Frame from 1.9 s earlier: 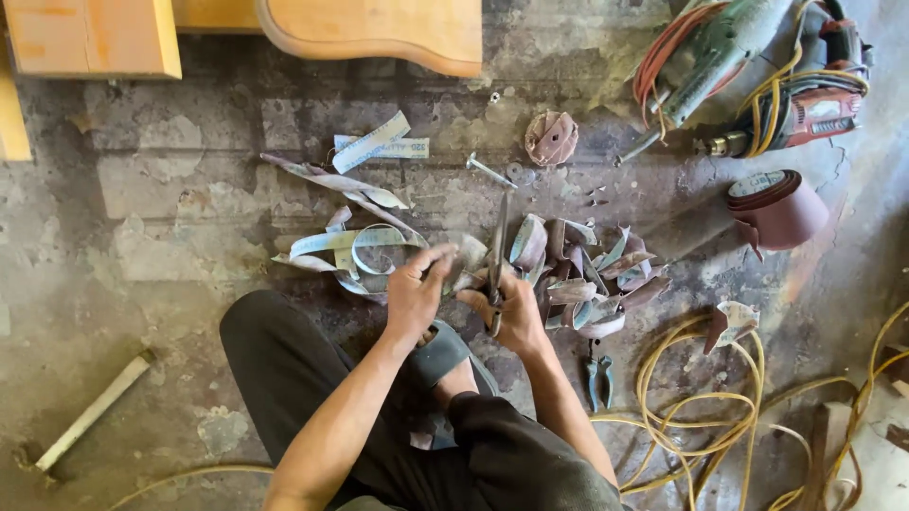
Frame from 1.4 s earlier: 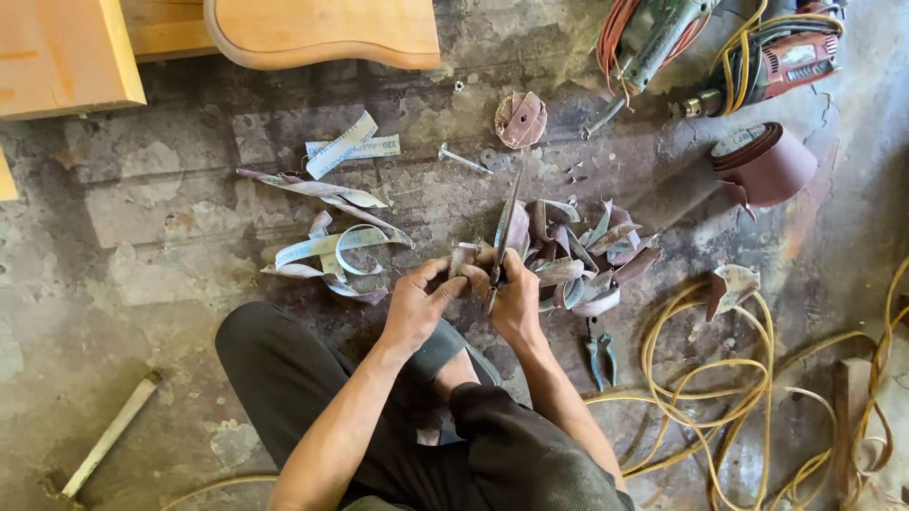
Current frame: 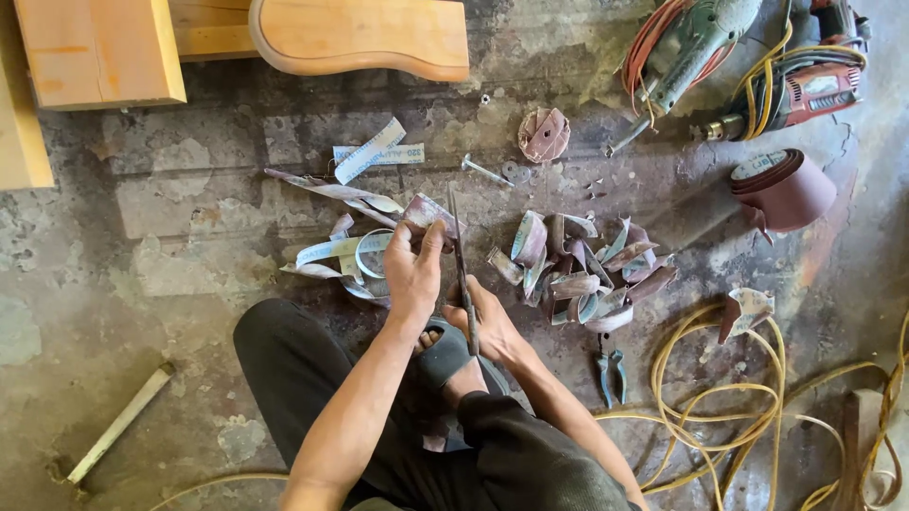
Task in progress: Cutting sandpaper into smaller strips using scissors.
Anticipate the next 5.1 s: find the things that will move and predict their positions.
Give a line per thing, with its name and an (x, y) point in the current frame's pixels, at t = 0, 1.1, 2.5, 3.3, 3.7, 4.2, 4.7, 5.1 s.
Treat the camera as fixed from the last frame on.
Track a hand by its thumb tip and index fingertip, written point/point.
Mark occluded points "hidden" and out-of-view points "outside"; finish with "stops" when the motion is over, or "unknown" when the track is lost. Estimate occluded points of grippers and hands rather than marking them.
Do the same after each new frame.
large metal scissors: (462, 273) (471, 280) (462, 283) (463, 280) (465, 283) (496, 265) (502, 283) (511, 261)
short sandpaper strip: (430, 219) (390, 210) (426, 230) (430, 228) (430, 232) (429, 231) hidden hidden
left hand: (441, 223)/(438, 225) (388, 212)/(392, 204) (438, 241)/(424, 195) (441, 237)/(438, 209) (439, 240)/(442, 217) (434, 237)/(435, 215) (446, 214)/(443, 204) (356, 175)/(351, 165)
right hand: (446, 312)/(457, 302) (450, 318)/(451, 297) (456, 320)/(460, 311) (453, 315)/(464, 313) (458, 318)/(466, 316) (466, 304)/(466, 294) (466, 327)/(470, 322) (477, 300)/(476, 302)

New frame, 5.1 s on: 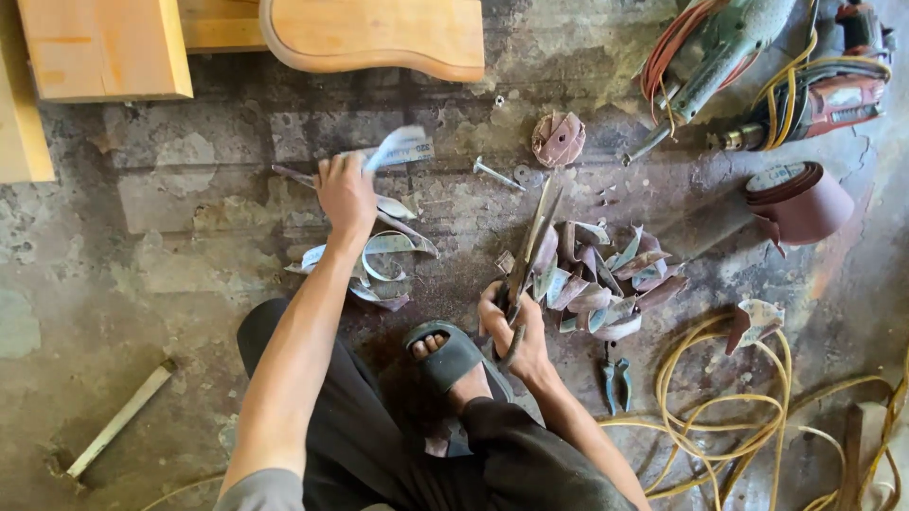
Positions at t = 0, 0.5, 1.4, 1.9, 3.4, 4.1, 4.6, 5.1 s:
large metal scissors: (523, 267) (551, 251) (529, 259) (484, 288) (473, 289) (471, 293) (473, 291) (561, 293)
blue-backed sandpaper strip: (389, 148) (499, 283) (472, 261) (456, 228) (425, 236) (437, 241) (436, 238) (475, 239)
left hand: (366, 171)/(362, 162) (481, 350)/(487, 311) (479, 262)/(462, 233) (455, 239)/(454, 233) (427, 228)/(414, 190) (450, 247)/(438, 198) (451, 245)/(439, 197) (478, 242)/(471, 214)
right hand: (486, 305)/(485, 307) (503, 270)/(509, 273) (480, 286)/(491, 279) (464, 312)/(465, 297) (456, 328)/(452, 304) (456, 336)/(454, 307) (467, 328)/(469, 323) (508, 316)/(507, 296)

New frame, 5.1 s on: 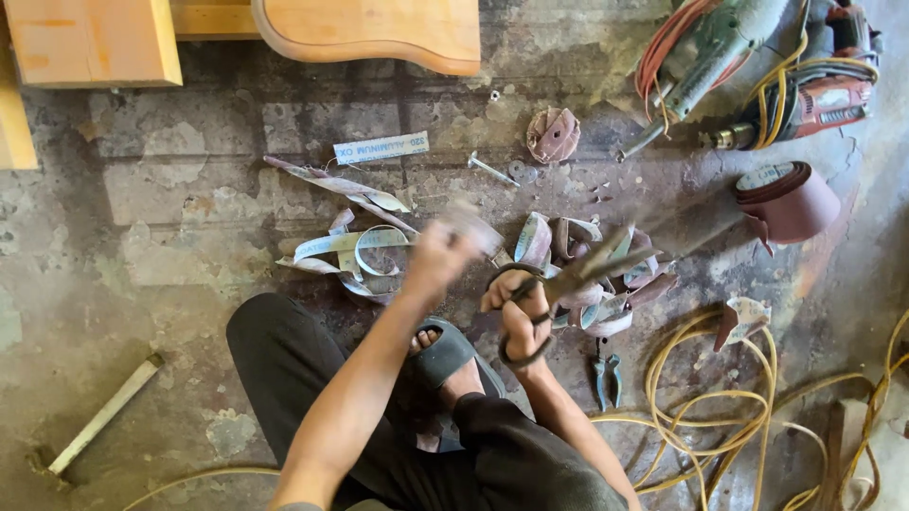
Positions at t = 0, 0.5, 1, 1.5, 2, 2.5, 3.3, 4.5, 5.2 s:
large metal scissors: (557, 284) (535, 263) (564, 249) (546, 253) (525, 257) (519, 249) (475, 270) stops
sandpaper strip with printed lettering: (381, 148) (406, 148) (483, 251) (496, 264) (474, 251) (453, 226) (450, 212) (428, 211) (441, 219)
left hand: (474, 234)/(467, 206) (392, 167)/(388, 143) (446, 266)/(472, 251) (477, 294)/(474, 282) (467, 270)/(469, 262) (460, 248)/(460, 248) (459, 230)/(456, 236) (438, 214)/(428, 180) (456, 234)/(461, 220)
right hand: (504, 307)/(504, 287) (499, 289)/(495, 293) (508, 266)/(512, 254) (500, 269)/(509, 266) (474, 281)/(493, 270) (484, 276)/(490, 280) (460, 313)/(462, 288) (461, 318)/(455, 292) (464, 317)/(468, 298)

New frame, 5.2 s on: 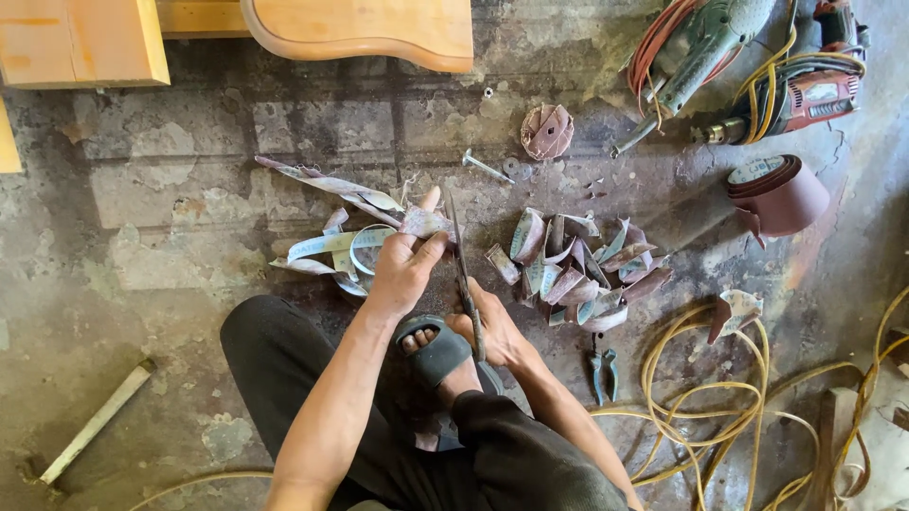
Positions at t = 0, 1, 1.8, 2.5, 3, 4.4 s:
large metal scissors: (463, 278) (536, 271) (478, 197) (508, 198) (555, 215) (501, 246)
sandpaper strip with printed lettering: (428, 223) (517, 229) hidden hidden hidden hidden
long twisted sandpaper strip: (328, 182) (328, 182) (434, 193) (468, 213) (486, 240) (442, 249)
left hand: (443, 238)/(448, 223) (370, 211)/(374, 185) (390, 222)/(388, 221) (439, 273)/(442, 246) (437, 282)/(456, 282) (441, 251)/(440, 240)
right hand: (452, 321)/(456, 301) (492, 293)/(491, 283) (422, 227)/(445, 219) (463, 222)/(471, 218) (494, 234)/(511, 228) (467, 280)/(483, 271)

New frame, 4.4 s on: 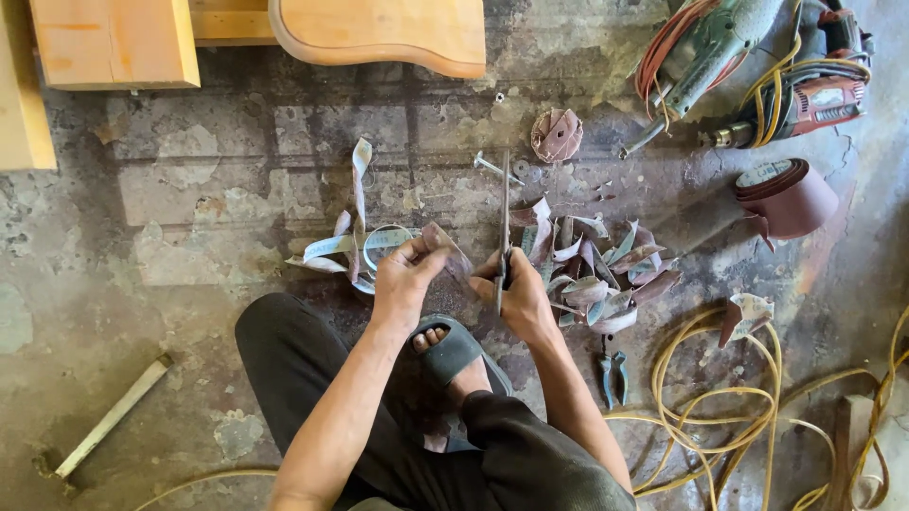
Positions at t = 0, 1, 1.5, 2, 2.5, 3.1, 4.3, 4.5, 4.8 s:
large metal scissors: (504, 248) (515, 235) (474, 271) (455, 275) (455, 274) (456, 278) stops
long twisted sandpaper strip: (447, 251) (441, 237) (401, 207) (406, 219) (405, 223) (382, 213) (399, 229) stops
left hand: (446, 254)/(445, 243) (440, 229)/(435, 221) (433, 216)/(432, 221) (438, 223)/(437, 226) (438, 225)/(435, 229) (405, 213)/(410, 218) (433, 248)/(418, 186) stops
right hand: (471, 282)/(488, 274) (463, 270)/(487, 261) (455, 294)/(455, 292) (441, 311)/(449, 298) (442, 310)/(451, 303) (443, 308)/(451, 300) (443, 324)/(449, 308) (445, 321)/(455, 316) (446, 316)/(452, 319)

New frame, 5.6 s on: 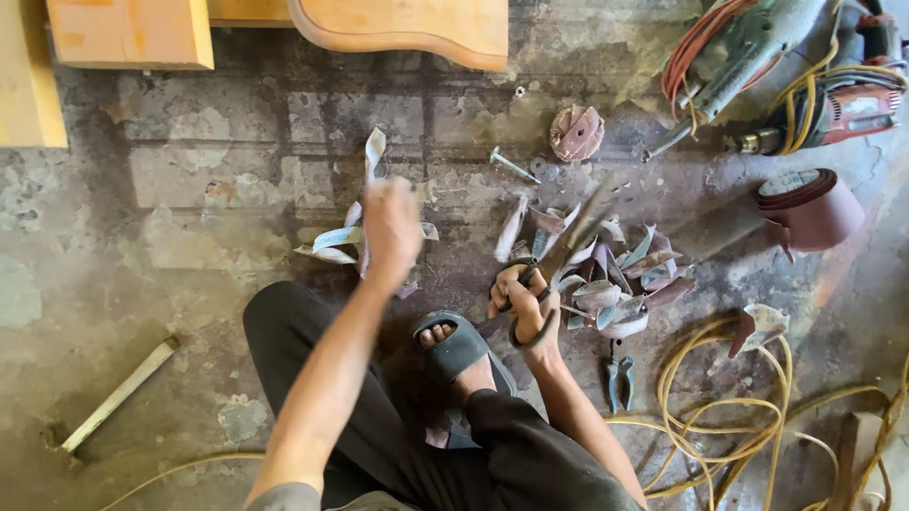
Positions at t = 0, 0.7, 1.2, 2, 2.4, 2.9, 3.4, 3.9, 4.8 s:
large metal scissors: (554, 261) (492, 251) (543, 249) (573, 246) (583, 247) (554, 236) (519, 245) (520, 245) (495, 264)
long curled sandpaper strip: (372, 163) (466, 269) (490, 257) (501, 296) (508, 299) (495, 276) (474, 251) (468, 247) (423, 202)
left hand: (411, 195)/(405, 190) (462, 312)/(464, 303) (472, 302)/(459, 287) (481, 326)/(481, 327) (485, 316)/(489, 311) (474, 296)/(479, 297) (466, 272)/(468, 267) (461, 264)/(462, 264) (443, 225)/(445, 230)
right hand: (512, 283)/(507, 285) (468, 280)/(467, 288) (491, 287)/(496, 261) (518, 281)/(523, 254) (530, 275)/(535, 244) (509, 275)/(511, 249) (482, 287)/(493, 261) (476, 284)/(492, 269) (479, 288)/(479, 294)

